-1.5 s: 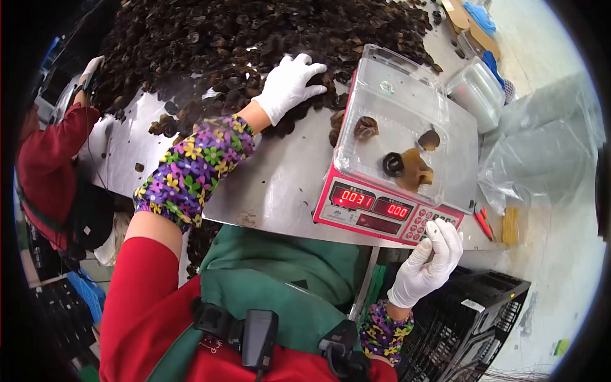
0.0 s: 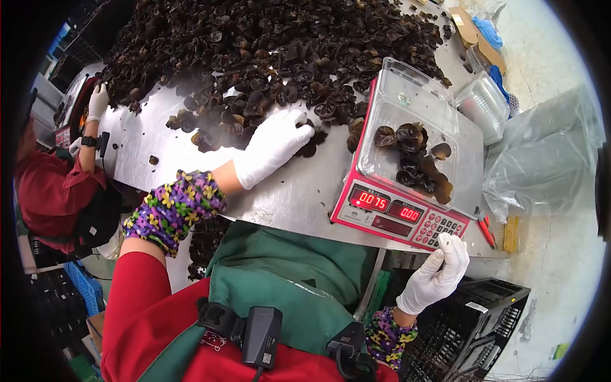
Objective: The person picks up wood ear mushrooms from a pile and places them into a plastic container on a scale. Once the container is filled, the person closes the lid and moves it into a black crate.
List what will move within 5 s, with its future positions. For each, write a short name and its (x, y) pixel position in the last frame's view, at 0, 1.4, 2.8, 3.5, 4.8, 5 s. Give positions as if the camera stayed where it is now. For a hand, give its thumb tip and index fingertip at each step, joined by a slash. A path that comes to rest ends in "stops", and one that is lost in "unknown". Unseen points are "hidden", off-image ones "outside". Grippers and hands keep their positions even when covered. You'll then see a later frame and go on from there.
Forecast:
left hand: (303, 142)/(309, 132) (301, 159)/(302, 152) (225, 157)/(222, 139) (437, 128)/(460, 110) (184, 224)/(178, 225) (169, 226)/(161, 216)
right hand: (439, 246)/(442, 237) (431, 247)/(435, 240) (429, 139)/(433, 138) (470, 158)/(476, 147) (423, 220)/(424, 213) (324, 244)/(321, 238)

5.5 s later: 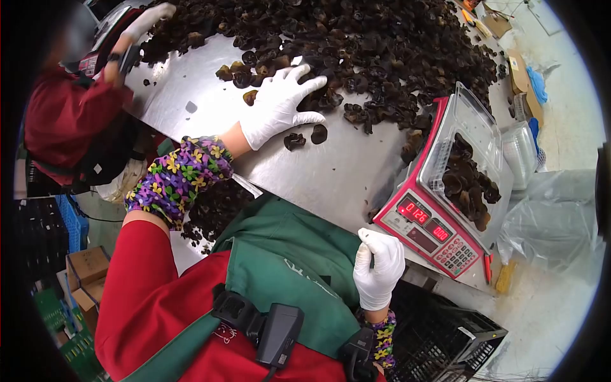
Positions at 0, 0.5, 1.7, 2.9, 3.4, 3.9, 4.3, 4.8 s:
handful of wood ear mushrooms: (310, 98) (347, 91) (463, 175) stops
left hand: (321, 119)/(323, 81) (376, 102)/(382, 90) (456, 151)/(469, 135) (465, 84)/(468, 80) (398, 103)/(407, 92) (464, 153)/(473, 148) (482, 148)/(487, 142) (517, 180)/(506, 178)
right hand: (359, 243)/(362, 232) (382, 250)/(388, 240) (454, 253)/(467, 244) (460, 258)/(468, 251) (459, 258)/(468, 250) (460, 261)/(469, 254) (469, 261)/(477, 253) (470, 264)/(478, 257)

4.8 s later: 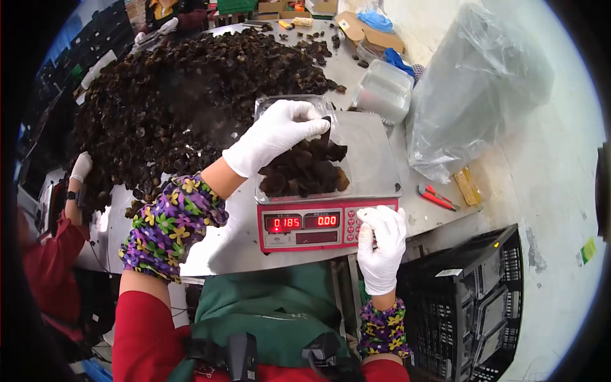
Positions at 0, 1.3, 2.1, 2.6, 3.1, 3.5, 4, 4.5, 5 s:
clear plastic clamshell container: (302, 160) (302, 160) (297, 152) (295, 155) (294, 162) (294, 157) (301, 157) (346, 227) (495, 355)
left hand: (327, 126)/(317, 135) (255, 183)/(243, 149) (259, 185)/(255, 164) (248, 174)/(245, 153) (262, 158)/(245, 139) (248, 167)/(252, 169) (263, 196)/(254, 188) (304, 295)/(301, 285) (229, 230)/(235, 226)
right hand: (363, 224)/(359, 213) (363, 189)/(362, 174) (332, 165)/(335, 157) (367, 104)/(347, 109) (329, 186)/(325, 179) (331, 183)/(334, 167) (345, 194)/(345, 185) (350, 258)/(355, 240) (510, 360)/(509, 357)

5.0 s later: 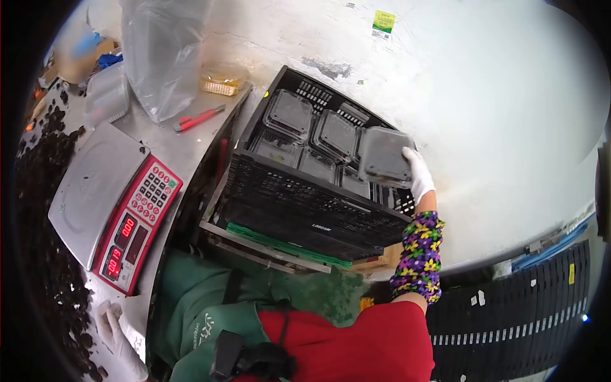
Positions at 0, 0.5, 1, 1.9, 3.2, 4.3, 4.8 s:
clear plastic clamshell container: hidden hidden (101, 102) (73, 198) (76, 214) stops
crinkled wood ear mushroom: (111, 347) (111, 347) (111, 347) (111, 347) (111, 347) (97, 326) (66, 233)
left hand: (106, 309)/(108, 302) (114, 339)/(110, 336) (123, 346)/(114, 346) (129, 344)/(119, 342) (114, 375)/(110, 373) unknown
right hand: (402, 147)/(401, 146) (339, 73)/(335, 62) (114, 96)/(109, 90) (96, 201)/(90, 199) (128, 335)/(120, 338) (99, 320)/(84, 319) (92, 207)/(78, 190)

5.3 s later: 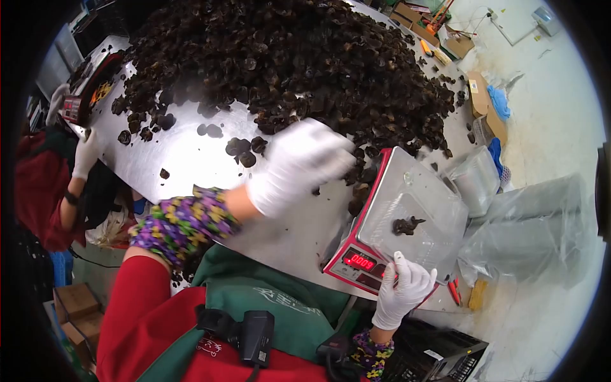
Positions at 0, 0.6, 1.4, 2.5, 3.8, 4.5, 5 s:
handful of wood ear mushrooms: (329, 160) (402, 233) stops
left hand: (342, 160)/(343, 148) (380, 178)/(384, 159) (311, 195)/(324, 151) (254, 185)/(257, 174) (242, 224)/(240, 217) (264, 206)/(260, 173) (238, 183)/(233, 176)
right hand: (386, 265)/(398, 255) (406, 282)/(411, 272) (423, 282)/(423, 273) (306, 226)/(309, 203) (305, 244)/(306, 229) (294, 192)/(297, 185) (274, 167)/(281, 161)

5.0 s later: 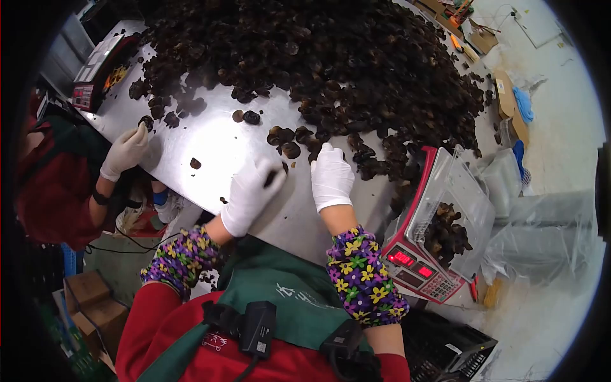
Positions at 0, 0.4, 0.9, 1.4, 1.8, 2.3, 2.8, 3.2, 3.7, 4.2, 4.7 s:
left hand: (284, 176)/(279, 169) (301, 155)/(300, 126) (299, 149)/(300, 139) (454, 249)/(466, 237) (443, 188)/(444, 179) (394, 162)/(393, 157) (394, 161)/(387, 160) (386, 180)/(383, 174) (228, 229)/(229, 215) (365, 157)/(382, 149) (364, 138)/(359, 142)
right hand: (318, 159)/(325, 153) (354, 202)/(361, 187) (461, 261)/(477, 246) (470, 284)/(477, 276) (473, 289)/(478, 282) (471, 286)/(476, 279) (467, 285)/(473, 279) (461, 296)/(464, 288) (343, 276)/(344, 266) (315, 255)/(316, 247) (315, 256)/(315, 247)

